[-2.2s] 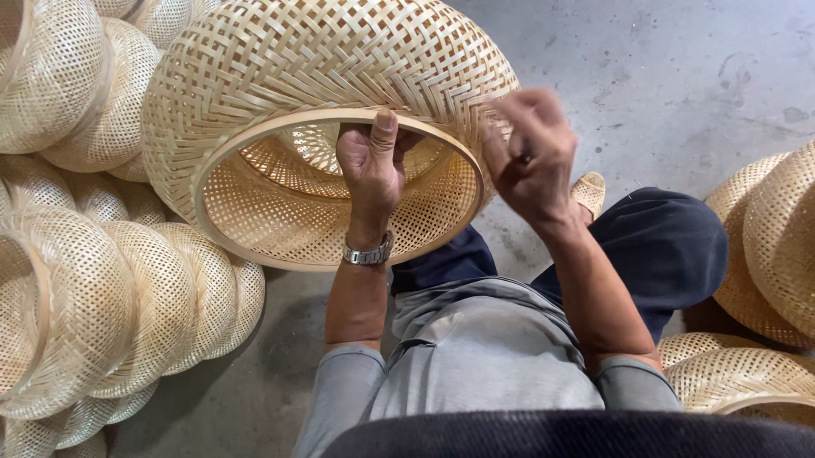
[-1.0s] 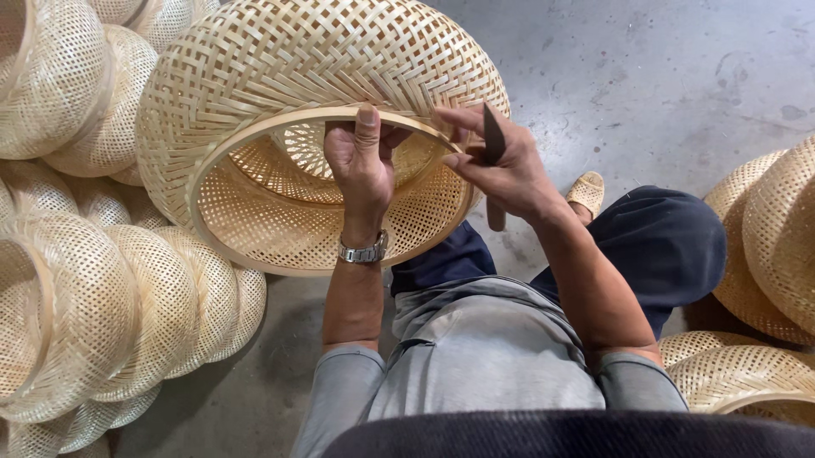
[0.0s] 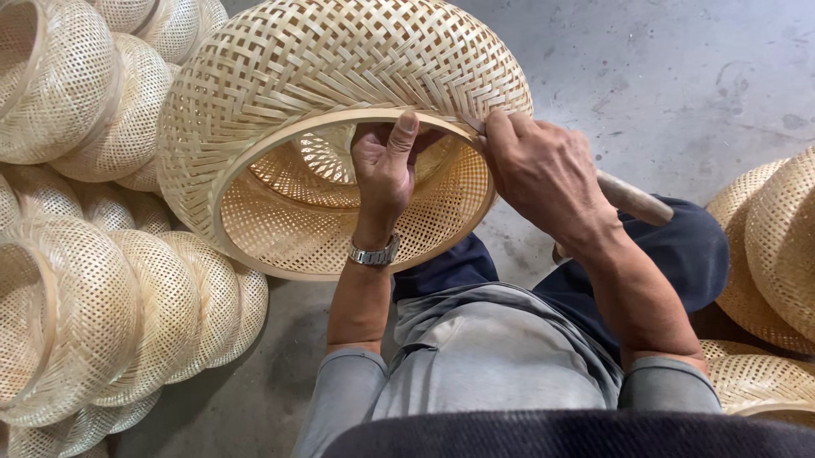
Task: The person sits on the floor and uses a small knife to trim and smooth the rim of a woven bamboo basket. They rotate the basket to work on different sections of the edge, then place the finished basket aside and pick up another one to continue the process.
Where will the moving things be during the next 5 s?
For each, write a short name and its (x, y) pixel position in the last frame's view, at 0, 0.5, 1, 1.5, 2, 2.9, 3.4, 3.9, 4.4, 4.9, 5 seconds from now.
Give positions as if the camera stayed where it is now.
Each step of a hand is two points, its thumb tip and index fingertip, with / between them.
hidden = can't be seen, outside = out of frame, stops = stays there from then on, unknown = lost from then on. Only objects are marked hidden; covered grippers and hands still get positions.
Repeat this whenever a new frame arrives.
small knife with wooden handle: (579, 176) (573, 160) (561, 174) (518, 135) (543, 140) (497, 182) (491, 189) (492, 191) (539, 183) (511, 158) (511, 155)
left hand: (405, 118)/(420, 114) (408, 123)/(427, 114) (411, 120)/(427, 137) (409, 122)/(429, 122) (411, 121)/(420, 125) (415, 95)/(410, 85) (415, 97)/(410, 86) (417, 99)/(416, 94) (401, 96)/(395, 91) (414, 100)/(405, 89) (416, 101)/(407, 88)
right hand: (477, 140)/(505, 146) (477, 135)/(501, 141) (463, 129)/(492, 144) (463, 116)/(479, 140) (458, 118)/(482, 127) (448, 168)/(435, 106) (444, 176)/(436, 106) (444, 182)/(435, 103) (528, 128)/(505, 101) (485, 142)/(500, 78) (486, 140)/(495, 80)

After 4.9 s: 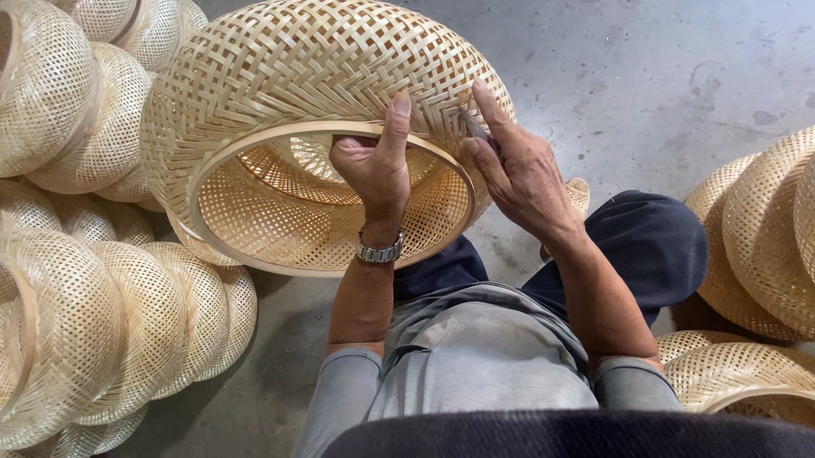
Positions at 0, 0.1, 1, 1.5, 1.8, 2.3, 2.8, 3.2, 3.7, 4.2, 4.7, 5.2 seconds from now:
round woven bamboo basket: (327, 135) (327, 135) (336, 135) (338, 136) (339, 135) (338, 134) (347, 137) (347, 136) (346, 136) (348, 135) (349, 130) (353, 127)
small knife with wooden handle: (497, 159) (497, 156) (506, 151) (494, 147) (492, 142) (533, 137) (506, 147) (511, 146) (510, 147) (552, 137) (565, 131) (572, 134)
left hand: (400, 104)/(391, 92) (402, 104)/(393, 92) (425, 105)/(417, 92) (432, 105)/(423, 90) (433, 99)/(422, 85) (420, 101)/(413, 92) (453, 110)/(449, 96) (458, 107)/(456, 95) (458, 111)/(453, 97) (448, 117)/(437, 101) (456, 127)/(451, 115) (458, 126)/(455, 118)
right hand: (471, 143)/(483, 81) (472, 142)/(479, 83) (481, 135)/(502, 73) (464, 131)/(473, 71) (470, 126)/(478, 80) (525, 121)/(540, 73) (483, 132)/(499, 71) (488, 131)/(502, 72) (488, 133)/(494, 83) (502, 120)/(540, 72) (492, 108)/(506, 85) (496, 114)/(513, 88)

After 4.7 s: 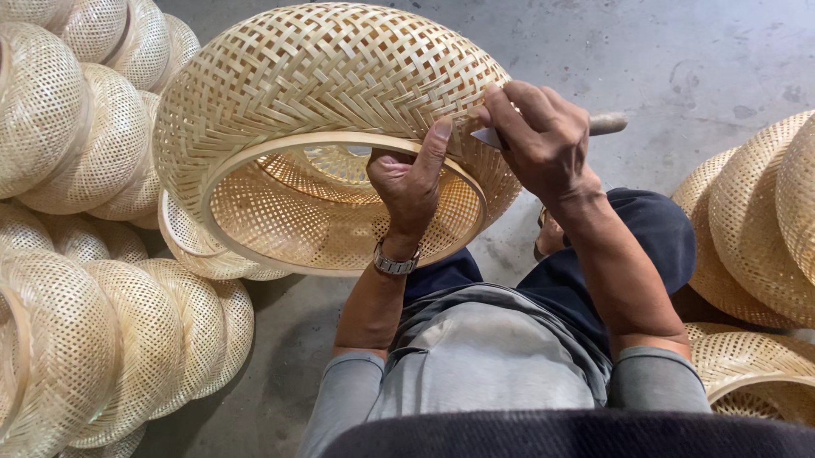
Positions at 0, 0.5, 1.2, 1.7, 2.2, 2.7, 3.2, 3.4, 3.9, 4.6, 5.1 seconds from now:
round woven bamboo basket: (337, 137) (341, 134) (365, 118) (353, 99) (352, 98) (365, 102) (371, 106) (371, 105) (376, 104) (382, 104) (346, 101)
small knife with wooden handle: (550, 130) (557, 132) (564, 130) (590, 129) (599, 125) (608, 120) (605, 121) (604, 121) (602, 122) (651, 127) (575, 177)
left hand: (443, 130)/(438, 118) (445, 129)/(442, 122) (329, 69)/(328, 72) (315, 65)/(318, 68) (342, 88)/(347, 88) (375, 108)/(373, 111) (404, 115)/(407, 106) (405, 116)/(406, 102) (414, 117)/(414, 122) (428, 115)/(430, 120) (368, 87)/(361, 73)
right hand: (477, 110)/(490, 87) (482, 116)/(496, 89) (511, 95)/(526, 44) (534, 70)/(525, 18) (554, 57)/(550, 30) (548, 48)/(538, 1) (521, 45)/(498, 17) (517, 49)/(499, 21) (568, 46)/(562, 4) (561, 40)/(557, 12) (569, 102)/(548, 110)

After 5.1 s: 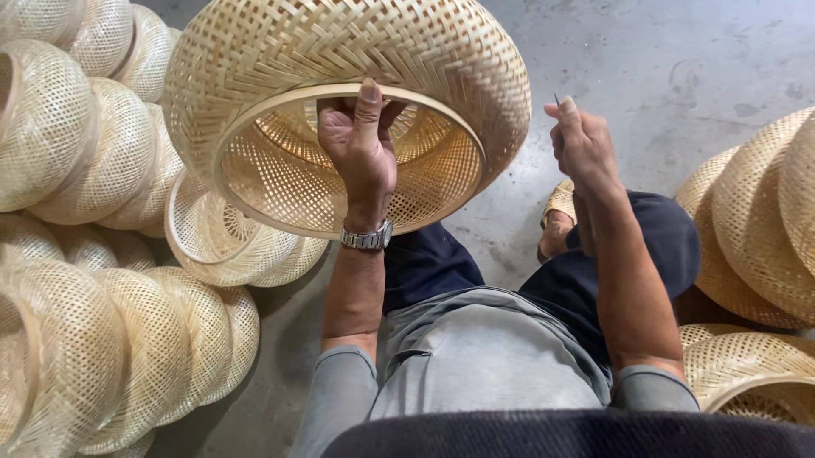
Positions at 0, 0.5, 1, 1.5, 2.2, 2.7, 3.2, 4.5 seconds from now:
round woven bamboo basket: (346, 104) (346, 131) (362, 137) (378, 135) (378, 138) (379, 138) (380, 136) (353, 117)
small knife with wooden handle: (574, 176) (525, 147) (528, 152) (506, 137) (504, 133) (495, 129) (494, 129) (554, 171)
left hand: (367, 90)/(360, 76) (333, 89)/(331, 81) (344, 109)/(371, 98) (386, 114)/(412, 106) (392, 118)/(417, 107) (400, 124)/(427, 114) (401, 122)/(429, 119) (324, 69)/(343, 77)
right hand: (567, 101)/(546, 110) (480, 139)/(507, 90) (481, 139)/(497, 94) (439, 134)/(436, 85) (442, 101)/(445, 88) (438, 94)/(455, 89) (441, 96)/(456, 85) (511, 139)/(514, 107)

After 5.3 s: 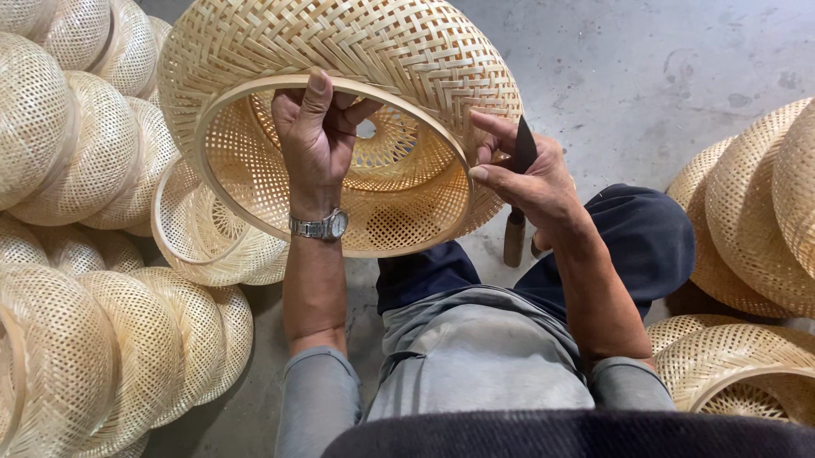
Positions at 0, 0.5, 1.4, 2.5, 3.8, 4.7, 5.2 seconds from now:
round woven bamboo basket: (340, 118) (340, 121) (337, 125) (335, 126) (359, 116) (354, 126) (330, 113)
small knife with wooden handle: (520, 188) (537, 156) (554, 145) (518, 158) hidden hidden hidden
left hand: (314, 78)/(335, 87) (317, 86)/(339, 96) (306, 90)/(327, 98) (349, 90)/(373, 95) (305, 86)/(321, 85) (337, 87)/(361, 89) (346, 57)/(364, 64)
right hand: (478, 174)/(476, 117) (481, 138)/(489, 102) (508, 104)/(517, 82) (465, 129)/(466, 101) (484, 118)/(520, 29) (484, 109)/(503, 57) (480, 133)/(497, 97)

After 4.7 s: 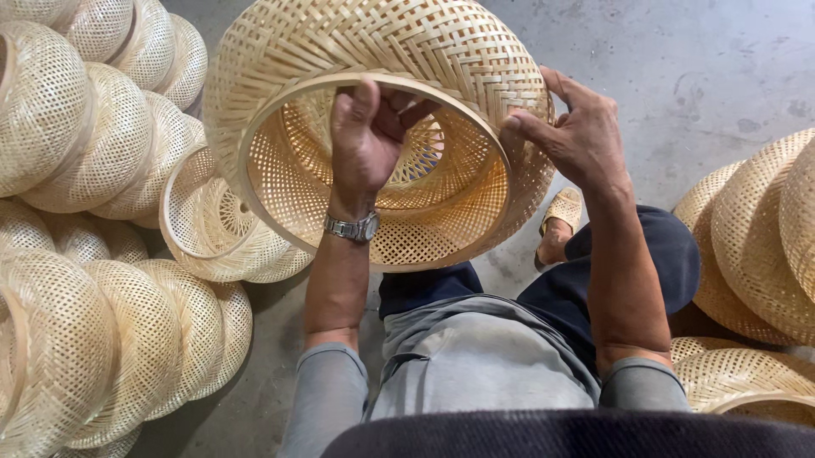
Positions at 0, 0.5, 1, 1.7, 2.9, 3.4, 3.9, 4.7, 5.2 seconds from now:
round woven bamboo basket: (378, 125) (354, 111) (357, 119) (380, 107) (343, 133) (340, 135) stops
small knife with wooden handle: hidden hidden hidden (595, 187) (554, 210) (547, 254) (578, 169) (558, 179) (558, 176)
left hand: (366, 86)/(389, 90) (377, 58)/(393, 66) (419, 95)/(432, 99) (340, 56)/(350, 55) (400, 111)/(385, 92) (401, 113)/(398, 106) (416, 121)/(418, 116) (426, 124)/(426, 116) (436, 127)/(430, 116)
right hand: (504, 117)/(526, 68) (498, 140)/(516, 107) (504, 131)/(550, 52) (534, 97)/(571, 42) (548, 120)/(545, 97) (552, 200)/(535, 198) (488, 136)/(506, 139) (486, 137)/(497, 145) (478, 131)/(502, 149)

